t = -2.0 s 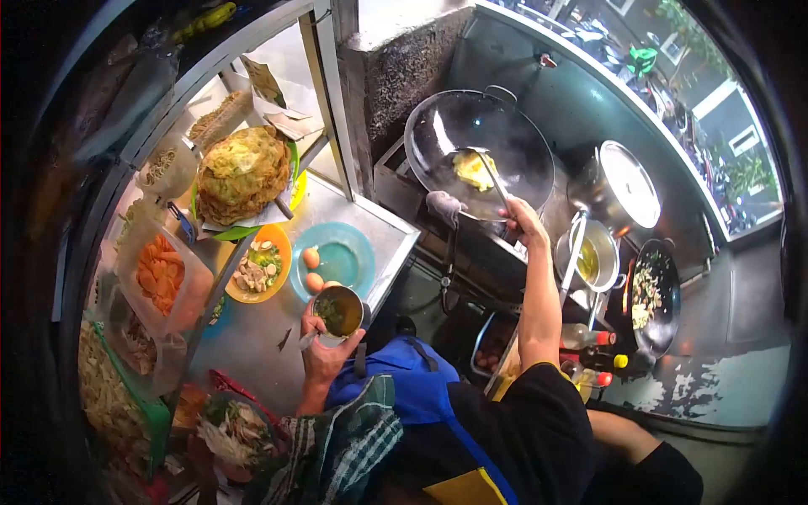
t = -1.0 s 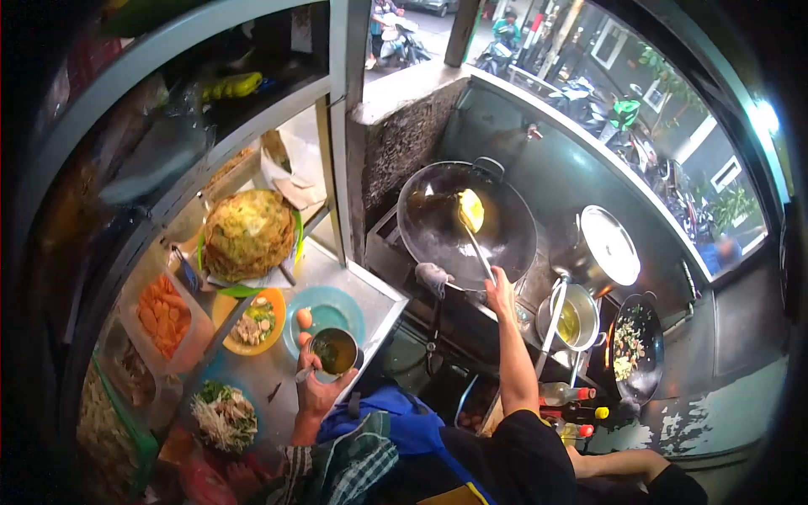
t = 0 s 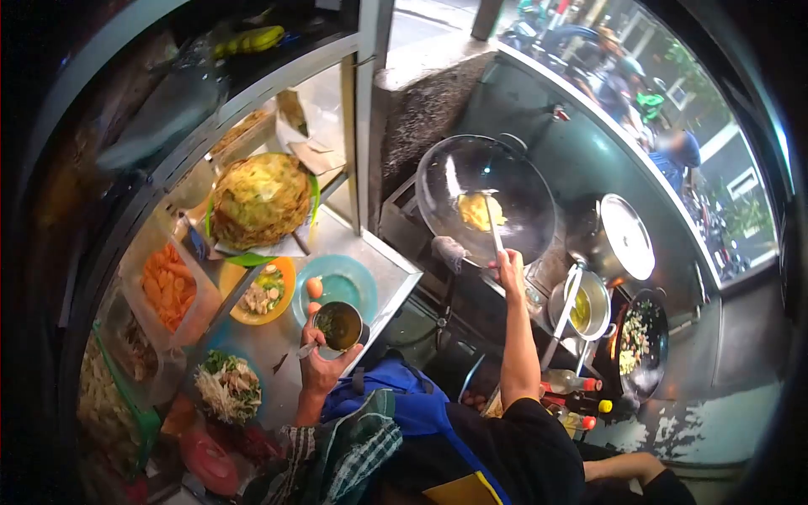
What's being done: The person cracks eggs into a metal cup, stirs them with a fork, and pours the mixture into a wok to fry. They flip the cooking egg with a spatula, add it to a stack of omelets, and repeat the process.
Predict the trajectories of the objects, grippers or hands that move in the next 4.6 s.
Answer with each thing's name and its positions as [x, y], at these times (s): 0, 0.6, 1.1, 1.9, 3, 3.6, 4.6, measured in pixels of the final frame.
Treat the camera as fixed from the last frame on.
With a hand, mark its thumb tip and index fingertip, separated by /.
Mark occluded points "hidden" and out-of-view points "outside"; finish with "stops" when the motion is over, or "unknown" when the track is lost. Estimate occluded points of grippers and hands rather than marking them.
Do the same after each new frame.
metal cup: [337, 326] [312, 335] [253, 363] [176, 407] [249, 365] [341, 341] [422, 306]
long metal spatula: [492, 225] [490, 246] stops
metal fork: [308, 348] [295, 362] [249, 395] hidden hidden hidden [433, 300]
left hand: [359, 347]/[324, 338] [340, 349]/[305, 351] [284, 376]/[233, 367] [183, 415]/[167, 401] [278, 389]/[219, 349] [357, 371]/[320, 311] [429, 332]/[408, 275]
right hand: [502, 252]/[504, 251] [436, 323]/[436, 322] [380, 342]/[369, 332] [153, 233]/[152, 228] [246, 373]/[246, 365] [338, 340]/[332, 333] [444, 296]/[443, 293]

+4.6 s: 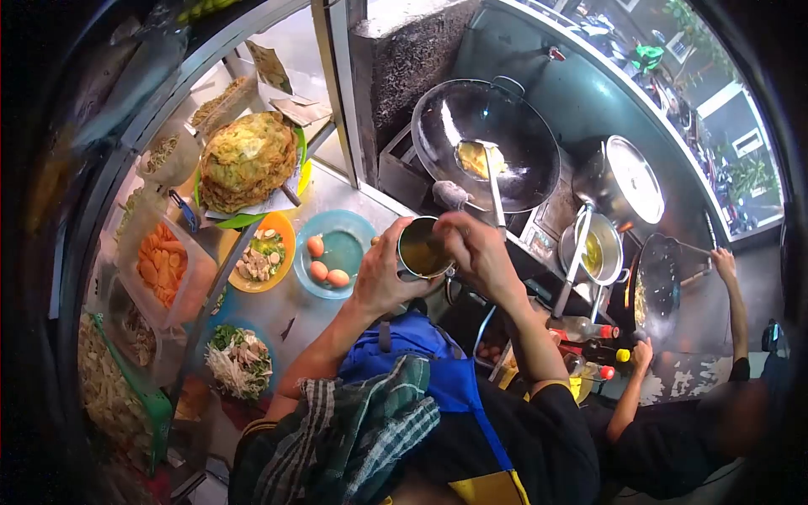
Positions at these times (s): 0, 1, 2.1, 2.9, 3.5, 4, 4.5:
metal cup: [424, 249] [415, 248] [409, 247] [406, 249] [401, 248] [394, 239] [406, 250]
metal fork: [436, 240] [432, 239] [424, 247] [420, 243] [419, 235] [414, 233] hidden
left hand: [435, 278]/[406, 216] [426, 277]/[402, 226] [420, 272]/[395, 224] [420, 276]/[389, 228] [418, 273]/[384, 226] [409, 263]/[374, 219] [416, 277]/[401, 252]
right hand: [447, 234]/[446, 232] [430, 239]/[428, 237] [431, 238]/[430, 236] [427, 237]/[428, 234] [421, 237]/[420, 230] [431, 252]/[429, 242] [447, 254]/[447, 235]

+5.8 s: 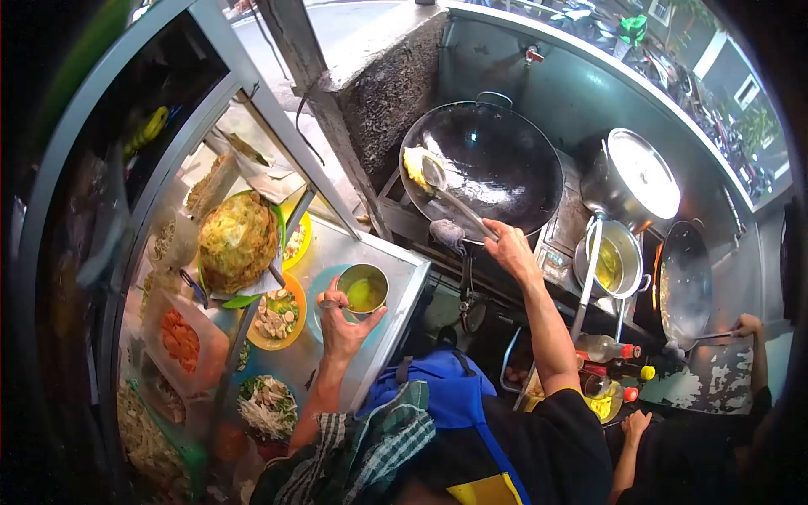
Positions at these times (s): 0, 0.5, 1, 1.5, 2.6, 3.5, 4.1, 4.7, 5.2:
metal cup: [362, 289] [407, 214] [441, 181] [470, 162] [471, 134] [478, 126] [453, 190] [324, 238] [329, 239]
long metal spatula: [457, 205] [463, 200] [468, 197] [470, 191] [469, 187] [470, 189] [450, 192] [435, 198] [445, 205]
yellow omelet: [419, 167] [432, 160] [441, 149] [443, 140] [445, 142] [445, 141] [416, 154] [407, 167] [410, 168]
left hand: [383, 310]/[346, 296] [420, 239]/[390, 217] [450, 205]/[432, 176] [465, 178]/[468, 151] [494, 151]/[498, 145] [500, 142]/[506, 133] [472, 211]/[438, 188] [340, 242]/[320, 249] [334, 272]/[318, 258]
right hand: [488, 240]/[488, 220] [483, 246]/[483, 223] [477, 250]/[479, 227] [481, 246]/[479, 230] [476, 251]/[476, 230] [477, 251]/[477, 231] [476, 239]/[475, 219] stops

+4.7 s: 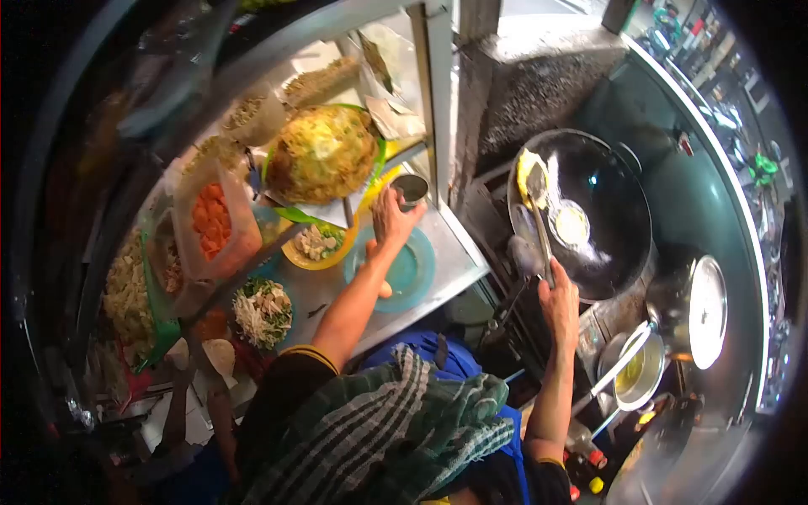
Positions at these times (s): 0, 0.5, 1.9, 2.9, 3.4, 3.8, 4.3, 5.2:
long metal spatula: [540, 225] [543, 235] [545, 225] [549, 251] [586, 209] [604, 215] [566, 299] [216, 198]
yellow omelet: [530, 178] [528, 175] [529, 178] [532, 177] [567, 157] [588, 155] [503, 181] [312, 119]
left hand: [421, 204]/[399, 200] [400, 229]/[393, 208] [467, 353]/[464, 344] [412, 354]/[414, 352] [418, 345]/[419, 342] [408, 335]/[411, 332] [385, 341]/[393, 335] [364, 351]/[374, 343]
right hand: [545, 282]/[556, 259] [546, 284]/[556, 262] [554, 283]/[564, 260] [569, 307]/[576, 280] [594, 263]/[599, 242] [608, 281]/[616, 257] [632, 424]/[641, 389] [320, 259]/[241, 196]

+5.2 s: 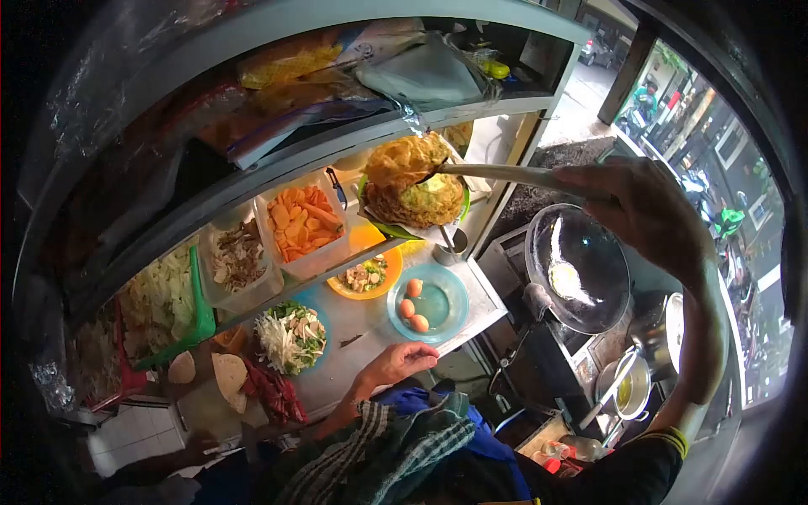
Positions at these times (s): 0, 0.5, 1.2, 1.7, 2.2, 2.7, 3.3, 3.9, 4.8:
long metal spatula: [499, 173] [500, 162] [505, 153] [502, 140] [502, 139] [519, 149] [624, 285] [603, 320] [593, 316]
yellow omelet: [405, 160] [411, 154] [412, 157] [413, 160] [410, 164] [409, 165] [417, 175] stops
left hand: [434, 362]/[437, 357] [435, 362]/[438, 357] [432, 360]/[436, 354] [429, 357]/[433, 350] [428, 357]/[432, 350] [429, 360]/[435, 353] [443, 388]/[450, 385] [469, 382]/[467, 384] [495, 412]/[511, 410]
right hand: [586, 207]/[562, 176] [591, 200]/[567, 169] [595, 158]/[565, 128] [596, 138]/[571, 108] [592, 134]/[567, 100] [630, 135]/[605, 112] [704, 376]/[705, 343] [605, 364]/[607, 356] [603, 362]/[605, 354]

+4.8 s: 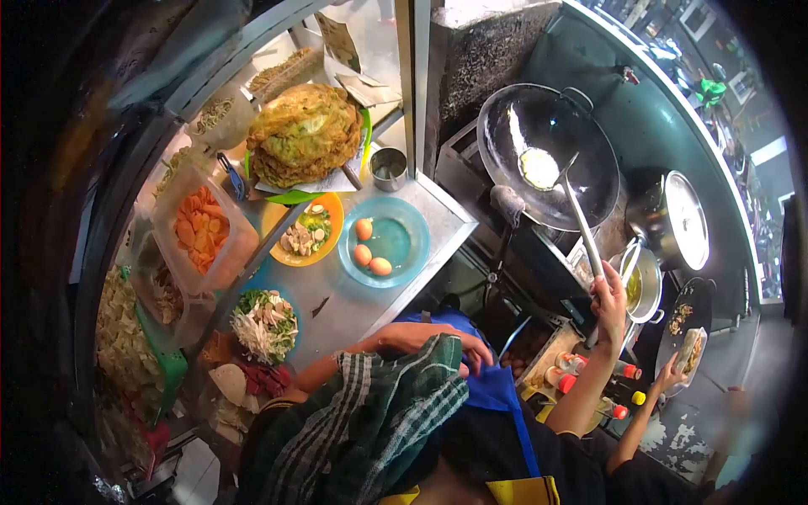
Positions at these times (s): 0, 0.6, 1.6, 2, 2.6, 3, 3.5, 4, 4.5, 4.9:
long metal spatula: [578, 217] [605, 222] [583, 210] [578, 206] [579, 207] [578, 208] [580, 207] [582, 198] [567, 188] [557, 177]
small pale omelet: [538, 168] [538, 168] [538, 168] [538, 168] [538, 168] [538, 168] [538, 168] [538, 168] [538, 168] [544, 138]
left hand: [466, 375]/[488, 365] [409, 317]/[418, 304] [412, 311]/[417, 299] [345, 213]/[375, 217] [354, 178]/[377, 186] [349, 185]/[371, 195] [371, 252]/[382, 258] [392, 269]/[399, 272] [406, 302]/[405, 300] [412, 305]/[409, 298]
right hand: [600, 275]/[601, 261] [647, 239]/[644, 221] [625, 205]/[618, 193] [625, 205]/[619, 191] [624, 212]/[617, 196] [625, 210]/[618, 196] [626, 205]/[619, 192] [617, 192]/[612, 182] [589, 203]/[587, 195] [562, 209]/[571, 199]

